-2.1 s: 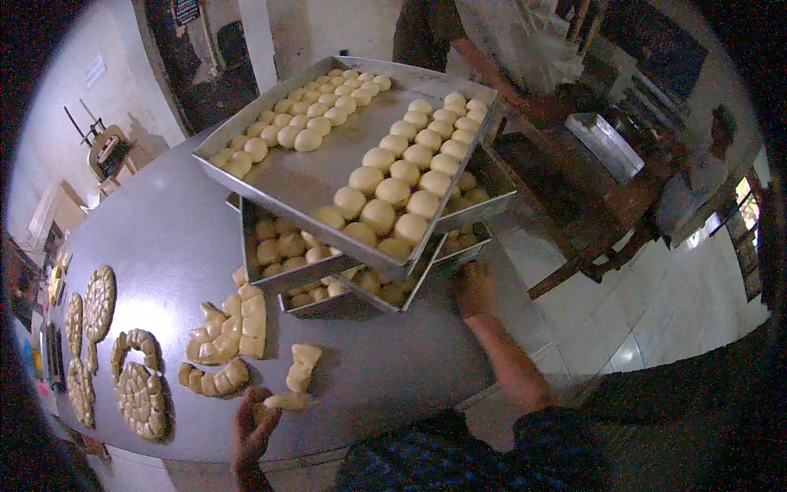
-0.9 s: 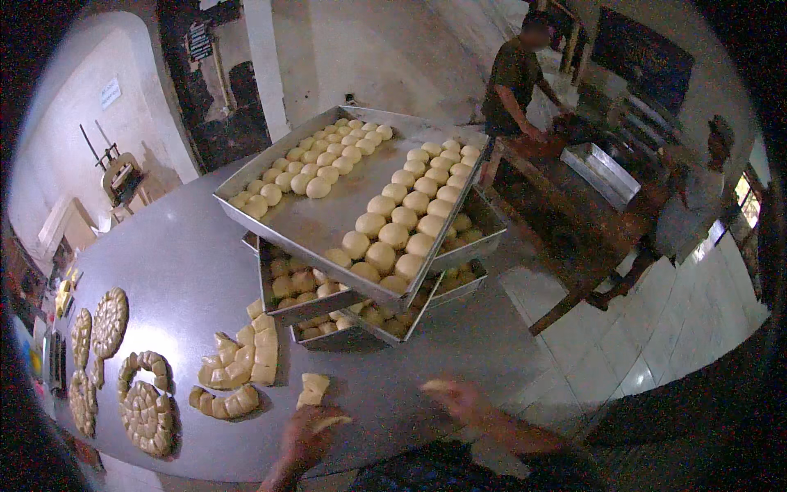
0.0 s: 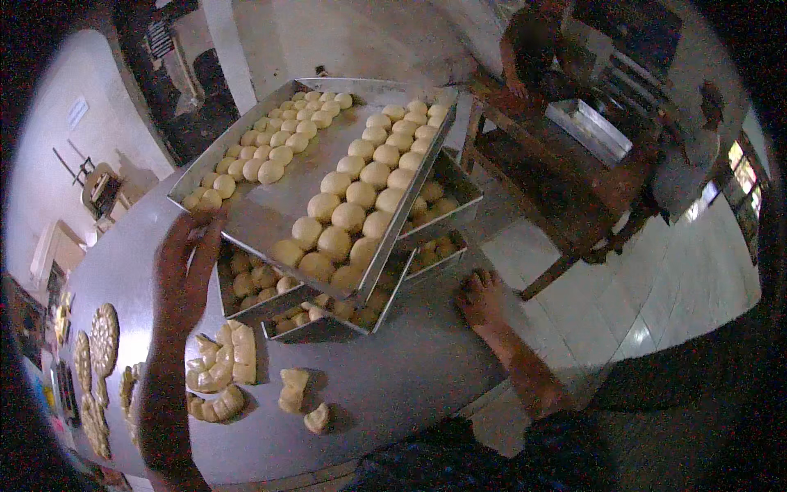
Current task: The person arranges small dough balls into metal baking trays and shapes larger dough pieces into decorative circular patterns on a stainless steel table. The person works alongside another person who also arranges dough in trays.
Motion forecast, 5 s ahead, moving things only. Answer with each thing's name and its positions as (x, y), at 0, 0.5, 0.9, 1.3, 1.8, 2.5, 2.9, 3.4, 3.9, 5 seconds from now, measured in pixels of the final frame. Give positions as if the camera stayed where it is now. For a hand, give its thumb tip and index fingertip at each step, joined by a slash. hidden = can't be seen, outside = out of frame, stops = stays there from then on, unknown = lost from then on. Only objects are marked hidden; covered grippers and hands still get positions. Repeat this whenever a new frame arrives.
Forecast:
round dough ball: hidden hidden (516, 128) (386, 105) stops
small dough piece: (317, 418) (317, 418) (317, 418) (317, 418) (310, 423) (406, 366) (448, 335) (370, 286) (258, 205) (257, 241)
short dough chunk: (293, 389) (293, 389) (293, 389) (293, 389) (293, 389) (287, 390) (295, 396) (309, 393) (304, 408) (277, 419)
left hand: (214, 237)/(217, 224) (335, 106)/(324, 116) (375, 122)/(370, 105) (363, 99)/(359, 77) (205, 395)/(204, 384) (301, 399)/(283, 383) (294, 396)/(289, 388) (312, 406)/(307, 393) (310, 424)/(293, 412) (282, 425)/(273, 410)
right hand: (443, 312)/(446, 301) (449, 324)/(445, 306) (533, 117)/(528, 98) (399, 70)/(398, 61) (354, 419)/(333, 411) (412, 358)/(421, 340) (424, 339)/(426, 324) (442, 318)/(445, 307) (268, 136)/(266, 121) (432, 316)/(441, 304)

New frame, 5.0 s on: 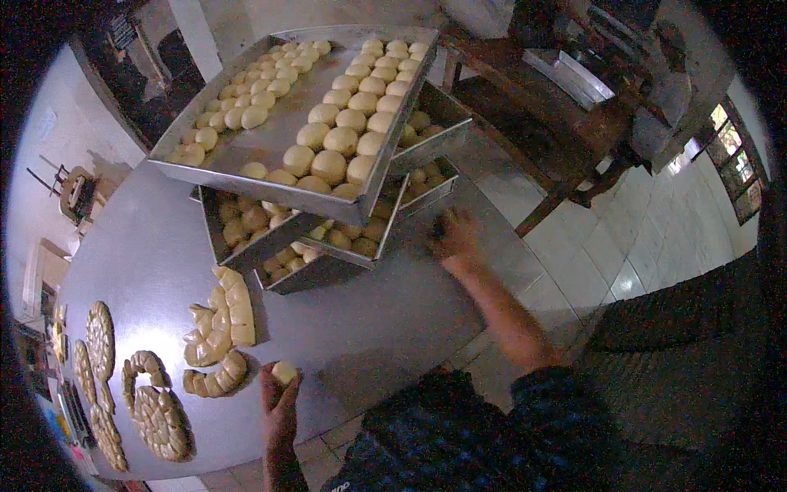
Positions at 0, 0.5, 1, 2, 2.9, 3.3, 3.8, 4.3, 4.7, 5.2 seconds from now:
short dough chunk: (284, 373) (289, 370) (306, 368) hidden (294, 47) hidden hidden hidden hidden hidden
round dough ball: hidden (454, 272) (269, 153) stops
strip of cut dough: hidden hidden hidden hidden hidden (110, 413) (110, 413) (114, 424) (114, 433) (170, 448)
cluster of cut dough pieces: hidden hidden hidden hidden hidden hidden (103, 405) (105, 402) (116, 431) (155, 435)
left hand: (289, 380)/(278, 365) (306, 358)/(291, 365) (310, 359)/(303, 360) (310, 383)/(317, 375) (355, 352)/(342, 330) (298, 373)/(285, 361) (146, 464)/(147, 465) (119, 432)/(123, 438) (119, 436)/(115, 434) (180, 457)/(162, 439)
right hand: (431, 249)/(439, 236) (448, 280)/(446, 262) (281, 92)/(278, 96) (424, 256)/(430, 247) (290, 47)/(287, 39) (263, 245)/(250, 228) (133, 397)/(136, 391) (111, 400)/(111, 388) (112, 420)/(109, 417) (187, 445)/(174, 423)

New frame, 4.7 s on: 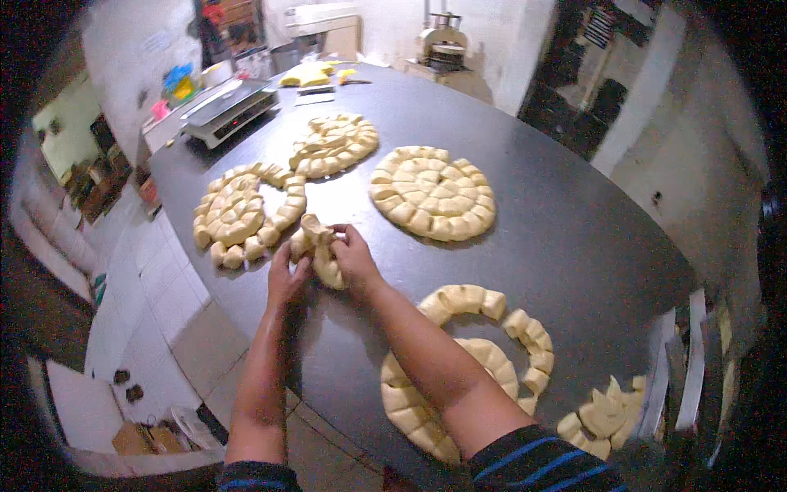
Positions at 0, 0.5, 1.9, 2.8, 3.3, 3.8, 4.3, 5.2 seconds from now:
strip of cut dough: (304, 240) (543, 484) (612, 489) (634, 487) (642, 490) (642, 489) outside (631, 481)
cluster of cut dough pieces: (328, 261) (600, 482) (625, 484) stops
round dough ball: hidden hidden hidden outside (693, 448) hidden hidden hidden
left hand: (310, 259)/(303, 244) outside/(537, 464) outside/(619, 482) outside/(637, 481) outside/(645, 483) outside/(646, 487) outside (632, 486)/(633, 477)
right hand: (338, 242)/(334, 230) outside/(594, 474) outside/(626, 487) (633, 491)/(639, 488) (639, 489)/(648, 482) unknown

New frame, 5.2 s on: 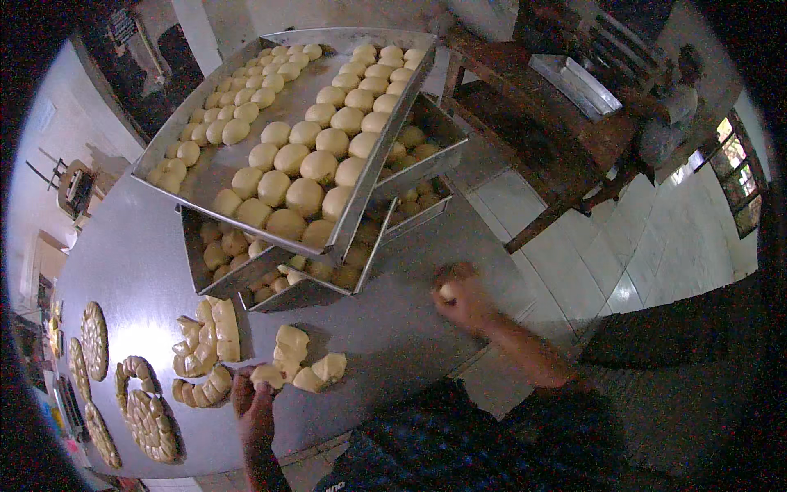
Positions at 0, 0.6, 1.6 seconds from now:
strip of cut dough: (266, 376) (261, 379) (421, 336)
round dough ball: (448, 292) (488, 252) hidden
left hand: (271, 382)/(262, 370) (275, 384)/(256, 372) (290, 395)/(276, 372)
right hand: (428, 296)/(430, 285) (476, 253)/(473, 232) (417, 334)/(411, 313)

